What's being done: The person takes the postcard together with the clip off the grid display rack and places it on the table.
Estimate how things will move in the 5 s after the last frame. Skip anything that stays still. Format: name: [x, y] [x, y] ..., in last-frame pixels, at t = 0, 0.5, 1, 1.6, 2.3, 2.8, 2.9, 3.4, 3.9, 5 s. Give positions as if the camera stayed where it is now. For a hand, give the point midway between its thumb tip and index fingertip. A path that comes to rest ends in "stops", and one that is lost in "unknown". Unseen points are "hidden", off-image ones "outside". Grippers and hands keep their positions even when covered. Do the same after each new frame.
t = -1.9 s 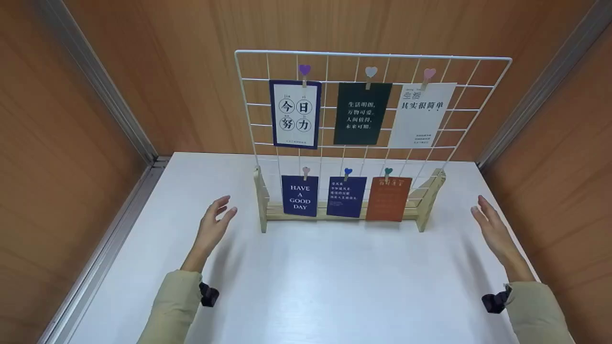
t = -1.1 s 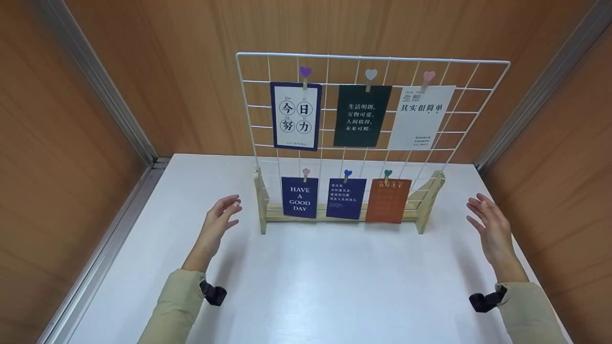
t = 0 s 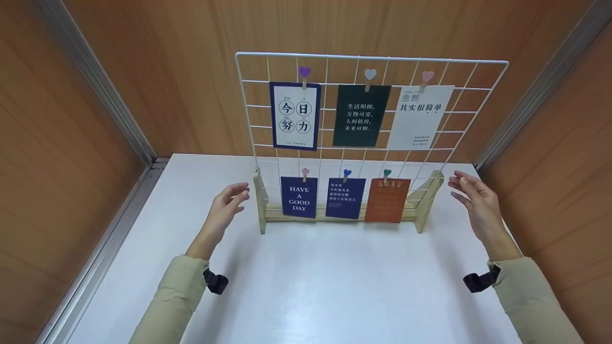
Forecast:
left hand: [242, 189] [243, 184] [246, 177] [251, 168] [258, 154] [262, 152] [262, 151] [263, 147] [266, 144] [271, 143]
right hand: [453, 177] [445, 165] [439, 151] [427, 135] [399, 117] [370, 113] [364, 112] [340, 100] [323, 86] [303, 70]

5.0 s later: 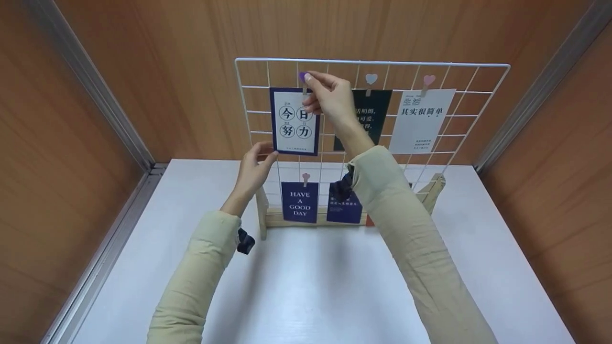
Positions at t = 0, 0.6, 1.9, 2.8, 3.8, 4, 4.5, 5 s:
white postcard with blue border: [295, 121] [295, 122] [289, 133] [284, 150] [274, 170] [268, 175] [254, 187] [239, 206]
purple heart clip: [304, 81] [304, 81] [322, 95] [342, 126] [386, 160] [398, 167] [420, 186] [445, 203]
left hand: [272, 148] [272, 149] [265, 161] [263, 177] [254, 197] [248, 201] [236, 214] [221, 232]
right hand: [303, 76] [302, 73] [319, 89] [339, 120] [382, 153] [394, 160] [417, 182] [441, 199]

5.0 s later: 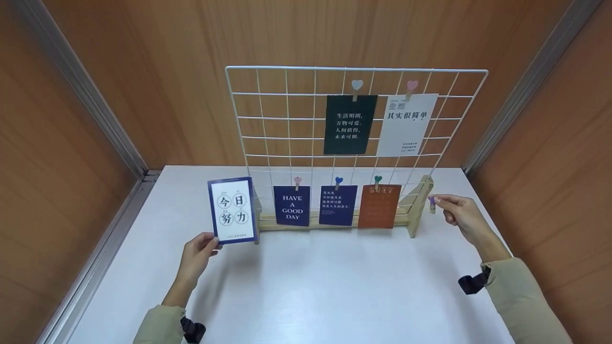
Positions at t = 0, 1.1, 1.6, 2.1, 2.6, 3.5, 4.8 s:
white postcard with blue border: [232, 210] [206, 241] [200, 249] [197, 255] [196, 260] stops
purple heart clip: [432, 204] [459, 234] [469, 245] [468, 251] [466, 258] [465, 263] [461, 261]
left hand: [214, 237] [185, 266] [178, 274] [174, 281] [172, 284] [173, 283] [229, 232]
right hand: [428, 199] [455, 231] [465, 241] [464, 248] [462, 255] [462, 258] [458, 226]

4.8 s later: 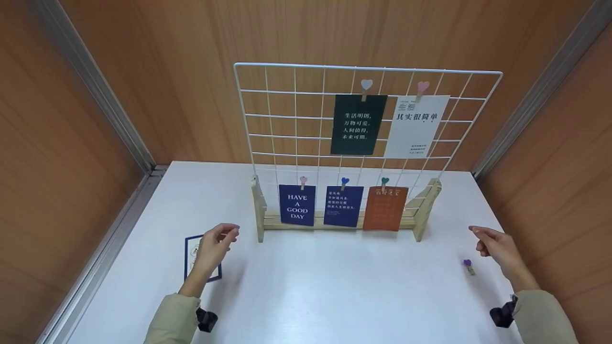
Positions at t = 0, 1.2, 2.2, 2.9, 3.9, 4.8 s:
left hand: [233, 229] [262, 223] [272, 217] [281, 215] [293, 204] [300, 186]
right hand: [466, 231] [436, 219] [423, 214] [414, 208] [403, 191] [396, 169]

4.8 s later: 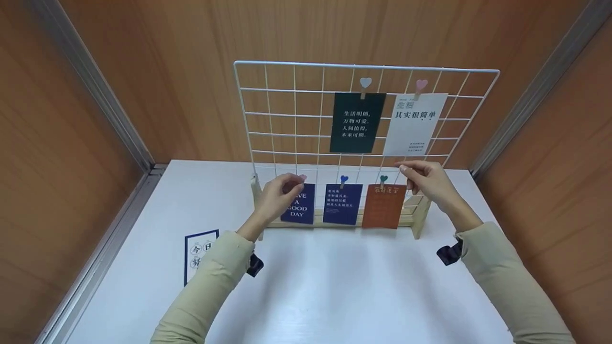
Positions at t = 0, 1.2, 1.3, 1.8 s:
left hand: [299, 184] [316, 161] [317, 158] [320, 152]
right hand: [395, 167] [387, 133] [386, 128] [376, 105]

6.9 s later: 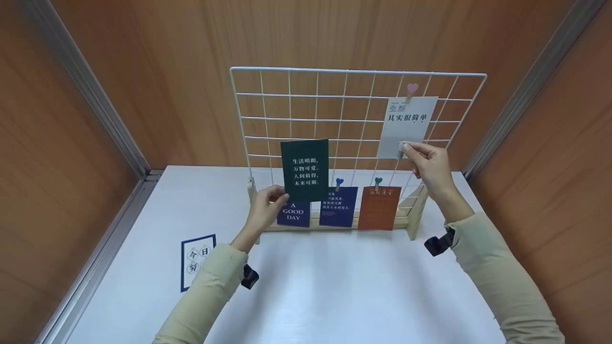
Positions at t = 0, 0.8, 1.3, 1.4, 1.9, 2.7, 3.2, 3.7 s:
dark green postcard: [306, 170] [291, 182] [285, 189] [282, 191] [269, 196] [251, 209] [240, 214] [226, 221]
white heart clip: [403, 150] [415, 167] [421, 177] [423, 179] [434, 191] [449, 209] [452, 218] [455, 224]
left hand: [284, 195] [272, 207] [265, 213] [264, 214] [253, 221] [235, 234] [225, 241] [213, 248]
right hand: [398, 146] [412, 163] [419, 172] [421, 174] [430, 188] [445, 207] [449, 216] [451, 221]

